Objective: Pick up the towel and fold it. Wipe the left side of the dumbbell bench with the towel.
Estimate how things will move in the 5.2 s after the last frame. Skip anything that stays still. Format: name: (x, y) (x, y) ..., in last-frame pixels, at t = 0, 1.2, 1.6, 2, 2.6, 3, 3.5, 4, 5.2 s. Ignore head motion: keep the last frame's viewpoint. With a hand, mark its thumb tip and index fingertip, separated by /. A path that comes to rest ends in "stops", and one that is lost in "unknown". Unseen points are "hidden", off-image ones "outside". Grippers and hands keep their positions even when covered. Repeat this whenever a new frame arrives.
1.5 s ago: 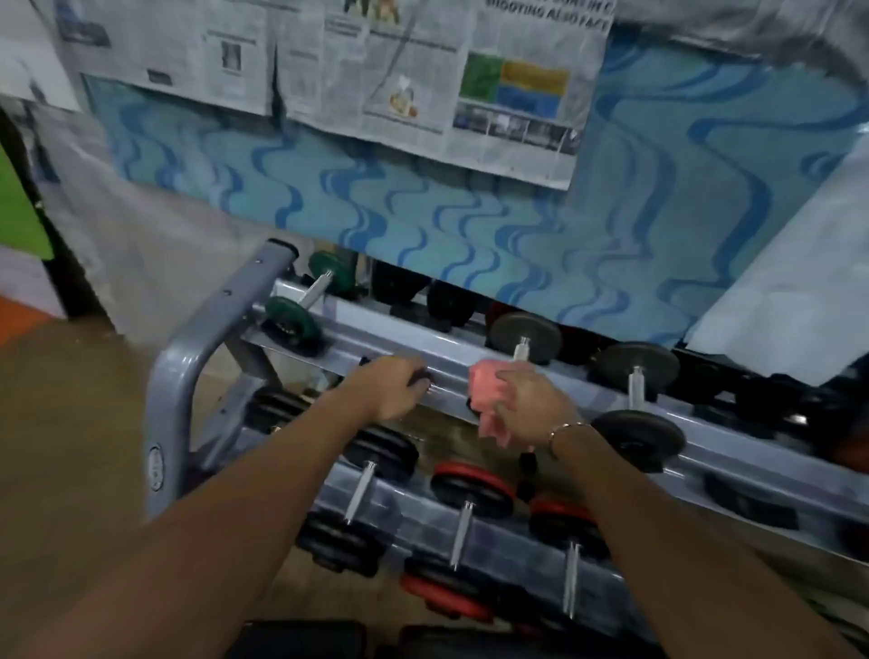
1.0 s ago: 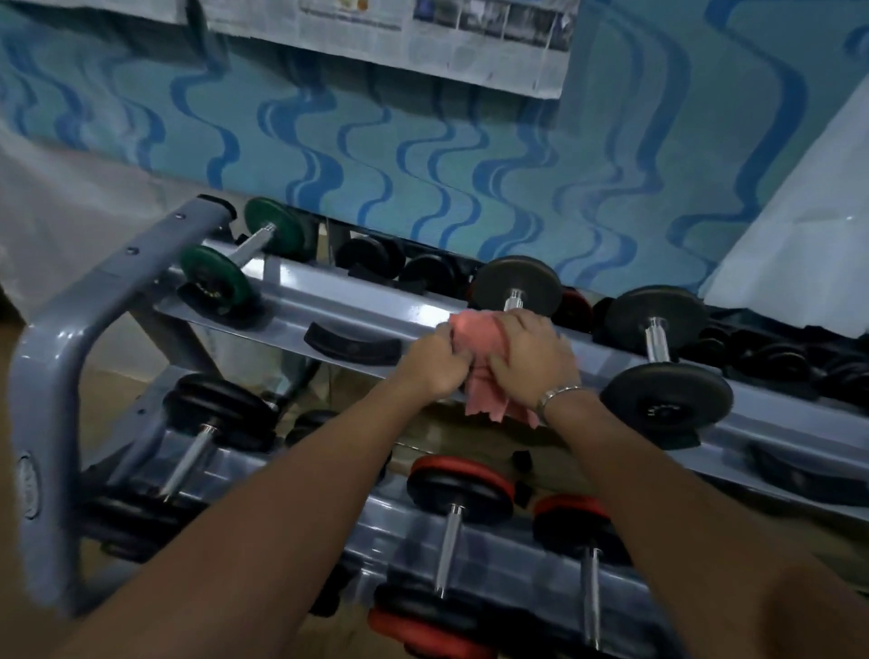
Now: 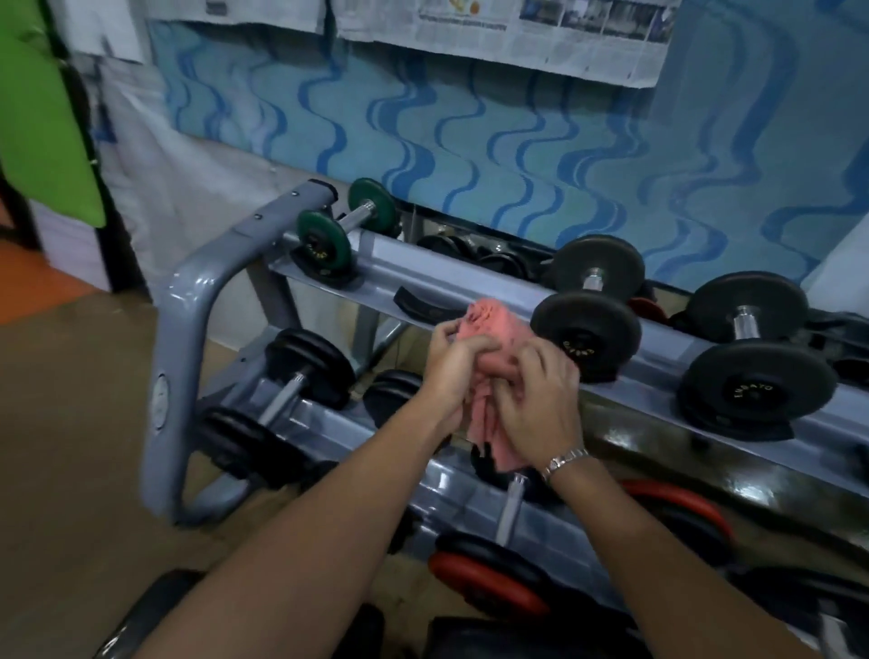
pink towel: (492, 374) outside outside outside outside outside outside outside outside
left hand: (497, 347)/(480, 332) (146, 637)/(169, 636) (118, 599)/(125, 604) (113, 614)/(125, 611) (121, 612)/(139, 601) (120, 615)/(137, 603) (121, 616)/(136, 603) stops
right hand: (501, 382)/(507, 362) outside outside outside outside outside outside outside (345, 633)/(342, 628)

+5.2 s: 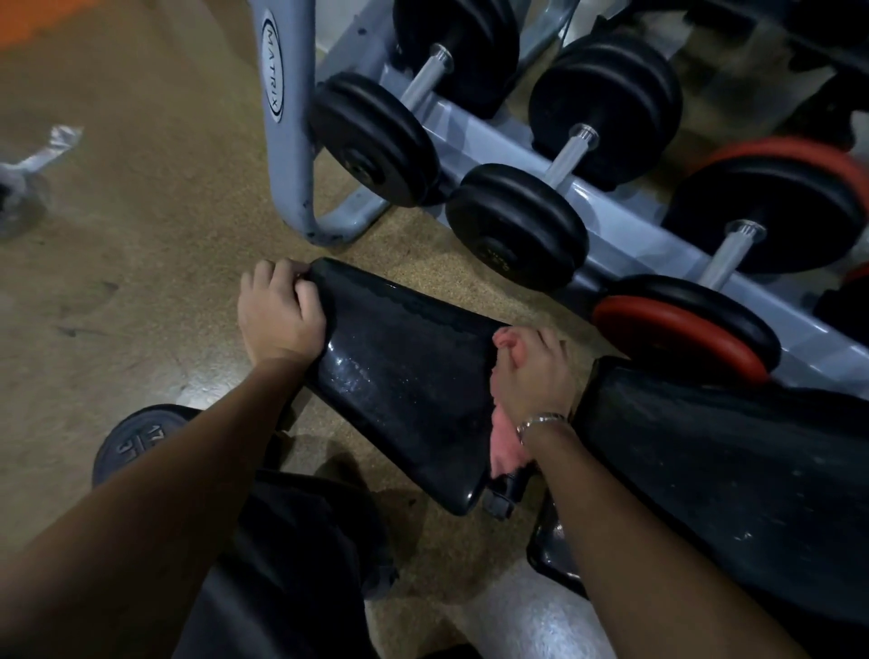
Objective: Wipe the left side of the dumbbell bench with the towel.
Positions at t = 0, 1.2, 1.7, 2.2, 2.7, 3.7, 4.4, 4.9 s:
pink towel: (506, 401) (475, 377) (470, 404) (463, 414) (448, 437) (438, 449) (418, 434) (410, 440)
right hand: (508, 346)/(502, 342) (452, 325)/(445, 315) (442, 370)/(437, 361) (442, 358)/(441, 355) (419, 422)/(418, 409) (405, 447)/(409, 437) (377, 431)/(385, 419) (371, 441)/(376, 420)

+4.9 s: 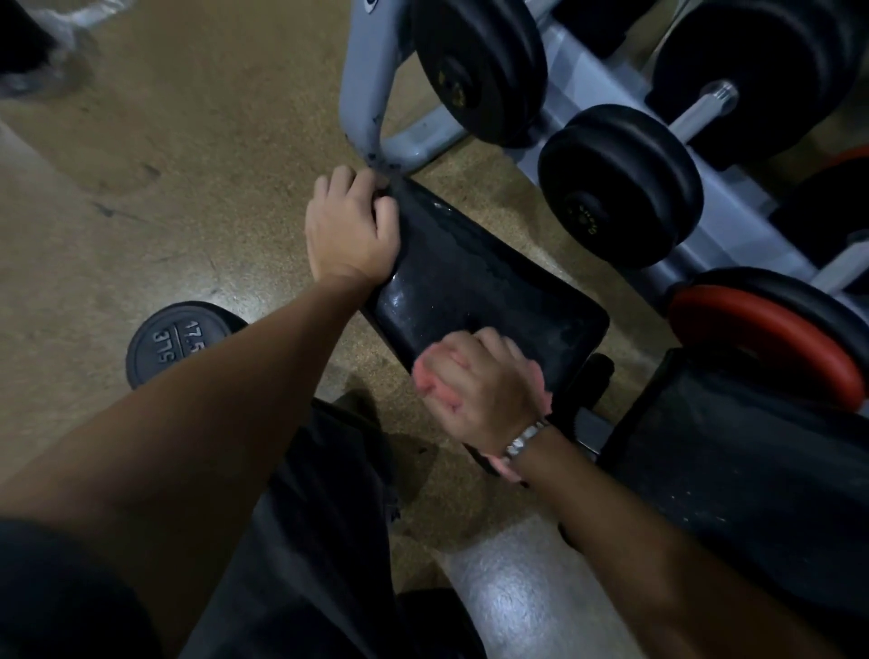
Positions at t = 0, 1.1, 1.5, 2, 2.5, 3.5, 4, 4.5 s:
pink towel: (464, 390) (468, 336) (464, 353) (473, 364) (500, 328) (502, 319) (493, 306) (461, 331)
right hand: (424, 382)/(431, 362) (426, 322)/(443, 299) (423, 338)/(436, 326) (448, 376)/(453, 355) (464, 309)/(472, 290) (467, 262)/(466, 259) (462, 230)/(467, 230) (427, 312)/(426, 295)

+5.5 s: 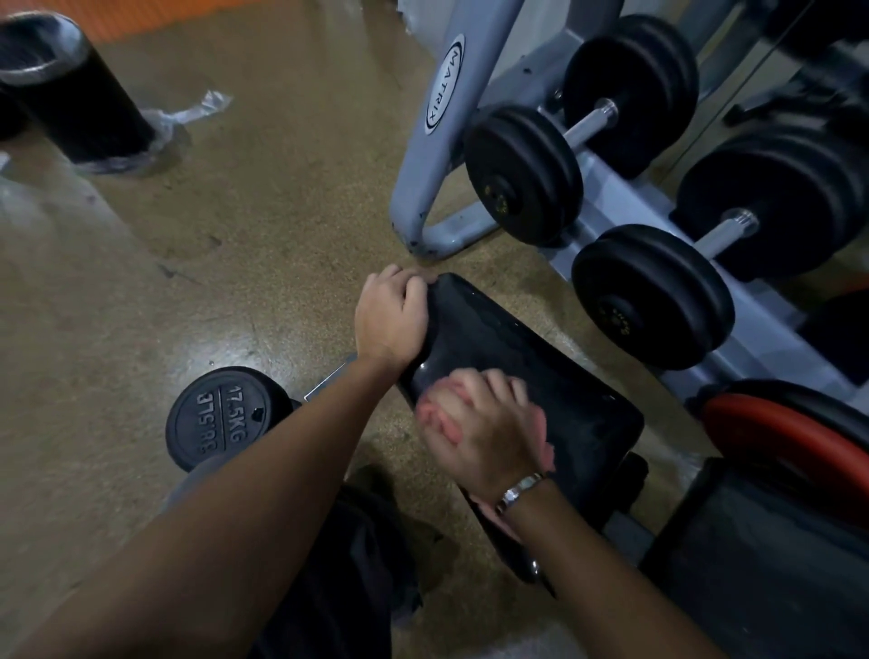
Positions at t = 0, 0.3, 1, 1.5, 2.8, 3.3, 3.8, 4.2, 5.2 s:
pink towel: (478, 438) (466, 424) (469, 410) (489, 406) (500, 369) (473, 336) (434, 336) (438, 335) (475, 394)
left hand: (413, 275)/(438, 279) (411, 260)/(436, 282) (407, 264)/(437, 282) (420, 257)/(435, 285) (416, 252)/(442, 283) (403, 246)/(419, 262) (377, 236)/(386, 247) (389, 243)/(400, 256) (413, 257)/(418, 272)
right hand: (432, 413)/(438, 401) (424, 394)/(431, 383) (422, 381)/(424, 377) (441, 362)/(446, 352) (474, 331)/(466, 318) (433, 273)/(435, 273) (396, 336)/(401, 331) (388, 326)/(402, 318) (433, 388)/(434, 363)

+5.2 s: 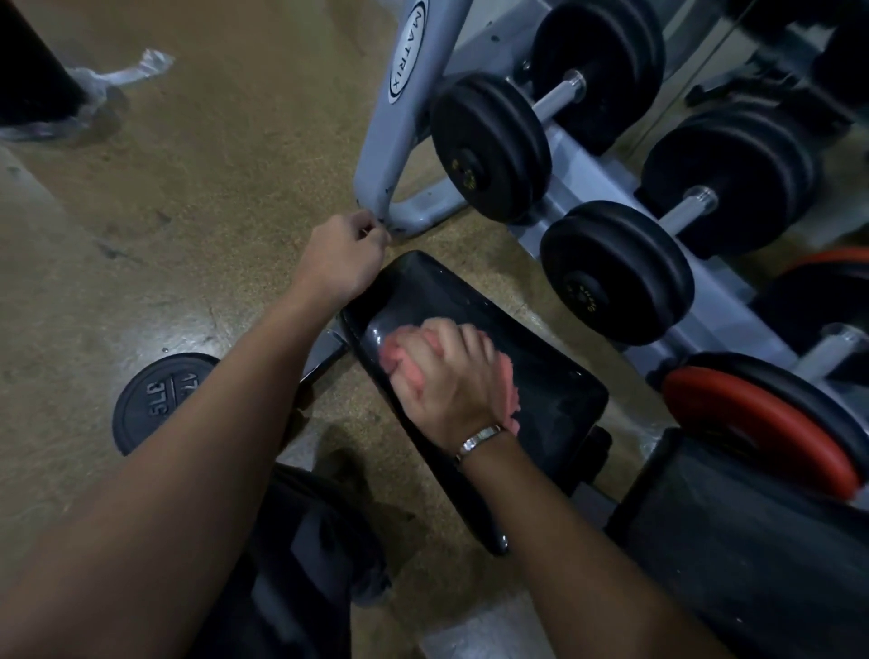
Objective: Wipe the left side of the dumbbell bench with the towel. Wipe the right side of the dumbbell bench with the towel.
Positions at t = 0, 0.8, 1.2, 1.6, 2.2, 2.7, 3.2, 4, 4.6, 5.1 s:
pink towel: (445, 376) (569, 518) (713, 542) outside outside hidden outside (643, 597) (657, 575) (706, 536)
left hand: (378, 236)/(385, 251) (568, 396)/(583, 403) (707, 458)/(697, 445) outside outside unknown
right hand: (402, 372)/(402, 347) (579, 450)/(592, 434) (846, 493)/(744, 446) outside unknown

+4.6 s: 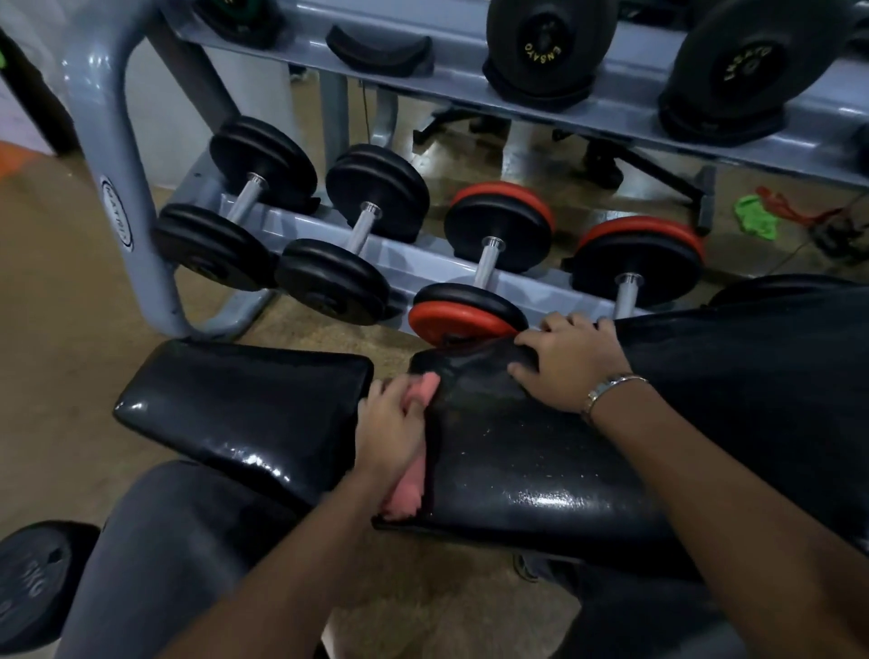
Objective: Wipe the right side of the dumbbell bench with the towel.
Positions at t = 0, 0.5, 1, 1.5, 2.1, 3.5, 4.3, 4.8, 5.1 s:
pink towel: (411, 451) (429, 407) (406, 400) (420, 426) (399, 457) (409, 515) (417, 530) (421, 516) (424, 511)
left hand: (415, 391)/(420, 377) (447, 351)/(445, 354) (430, 351)/(432, 353) (438, 374)/(443, 370) (408, 402)/(407, 406) (435, 476)/(435, 462) (437, 454)/(433, 452) (456, 477)/(451, 460) (450, 451)/(445, 443)

